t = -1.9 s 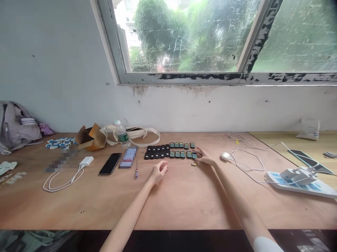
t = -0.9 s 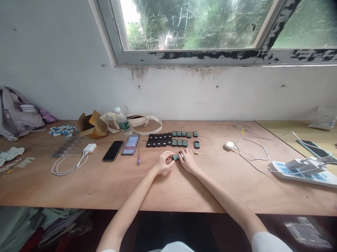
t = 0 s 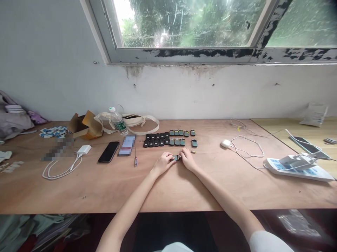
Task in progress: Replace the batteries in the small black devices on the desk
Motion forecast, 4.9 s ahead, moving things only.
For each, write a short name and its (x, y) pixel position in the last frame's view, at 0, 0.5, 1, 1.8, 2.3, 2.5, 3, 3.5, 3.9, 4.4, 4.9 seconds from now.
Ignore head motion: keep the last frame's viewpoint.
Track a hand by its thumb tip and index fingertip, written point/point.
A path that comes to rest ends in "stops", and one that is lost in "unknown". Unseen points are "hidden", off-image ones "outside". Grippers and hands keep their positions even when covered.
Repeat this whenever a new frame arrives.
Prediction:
small black device with a gray-green screen: (176, 158) (174, 157) (174, 156) (174, 156) (173, 156) (174, 156) (174, 160) (189, 141) stops
small black device with a gray-green screen: (182, 142) (182, 142) (182, 142) (182, 142) (182, 142) (182, 142) (182, 142) (182, 142) (182, 142) (177, 154) (173, 158)
small silver and yellow battery: hidden hidden (174, 168) (191, 159) (190, 152) stops
left hand: (176, 161)/(175, 161) (174, 160)/(173, 160) (173, 159)/(171, 159) (172, 159)/(171, 158) (173, 159)/(171, 158) (173, 159)/(171, 157) (167, 152)/(171, 151) (167, 151)/(170, 152) (167, 152)/(170, 153) (167, 152)/(170, 152) (173, 161)/(175, 158)
right hand: (181, 152)/(181, 156) (178, 156)/(176, 154) (182, 161)/(183, 159) (192, 159)/(190, 161) (190, 152)/(190, 152) (190, 152)/(189, 151) (171, 167)/(172, 157) (186, 145)/(187, 136) (184, 146)/(183, 137) (176, 157)/(176, 148) (179, 156)/(176, 157)

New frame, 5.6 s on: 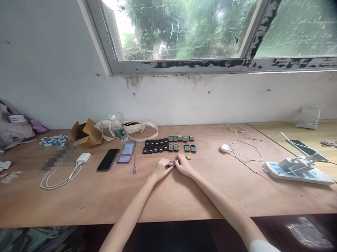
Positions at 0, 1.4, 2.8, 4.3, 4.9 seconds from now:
right hand: (177, 160)/(176, 162) (189, 162)/(189, 162) (192, 162)/(190, 161) (192, 161)/(190, 159) (188, 159)/(194, 160)

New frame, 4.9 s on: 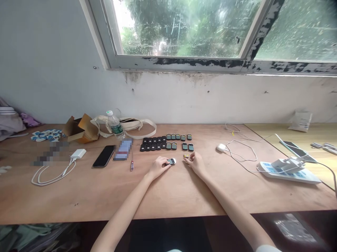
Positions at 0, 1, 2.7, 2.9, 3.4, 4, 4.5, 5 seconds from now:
right hand: (185, 157)/(191, 158) (186, 156)/(189, 157) (184, 157)/(185, 159) (185, 156)/(184, 158) (185, 163)/(186, 164) (177, 160)/(177, 157) (175, 165)/(174, 159) (175, 166)/(175, 160)

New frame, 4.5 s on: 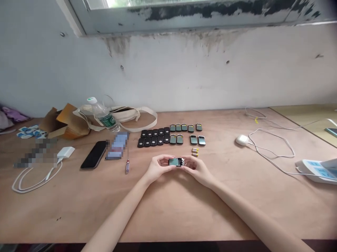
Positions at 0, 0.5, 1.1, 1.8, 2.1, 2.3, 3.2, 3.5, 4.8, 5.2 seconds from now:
small black device with a gray-green screen: (176, 162) (176, 162) (176, 163) (177, 163) (178, 163) (178, 163) (177, 163) (177, 164) (177, 168) (177, 169)
small gray-green screen module: (173, 162) (173, 162) (174, 163) (175, 163) (176, 162) (177, 162) (175, 164) (175, 165) (171, 154) (172, 155)
left hand: (175, 168)/(174, 159) (175, 168)/(173, 159) (174, 167)/(174, 161) (175, 163)/(175, 160) (175, 162)/(176, 162) (175, 162)/(176, 162) (177, 169)/(175, 160) (177, 170)/(177, 161) (169, 158)/(171, 156) (169, 158)/(171, 156)

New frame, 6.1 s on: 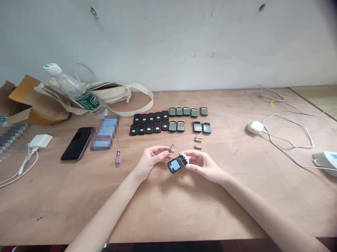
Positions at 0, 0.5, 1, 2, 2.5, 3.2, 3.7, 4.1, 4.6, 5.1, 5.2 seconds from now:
small gray-green screen module: (171, 148) (171, 148) (171, 148) (172, 148) (172, 148) (174, 159) (172, 160) (172, 162) (172, 163) (175, 162) (175, 163)
left hand: (168, 152)/(171, 149) (168, 153)/(171, 149) (169, 153)/(171, 149) (169, 153)/(171, 149) (168, 153)/(171, 149) (176, 166)/(176, 155) (177, 167)/(176, 154) (174, 168)/(173, 155) (177, 173)/(177, 158) (177, 171)/(175, 153) (178, 171)/(176, 153)

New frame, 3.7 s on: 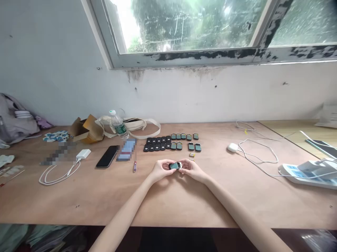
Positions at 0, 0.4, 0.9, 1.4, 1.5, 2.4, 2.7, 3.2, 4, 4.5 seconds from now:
left hand: (176, 170)/(176, 163) (175, 171)/(174, 163) (176, 173)/(176, 165) (176, 171)/(176, 162) (177, 171)/(176, 162) (174, 164)/(176, 160) (175, 164)/(175, 159) (175, 164)/(176, 161) (172, 161)/(176, 161) (176, 166)/(176, 161)

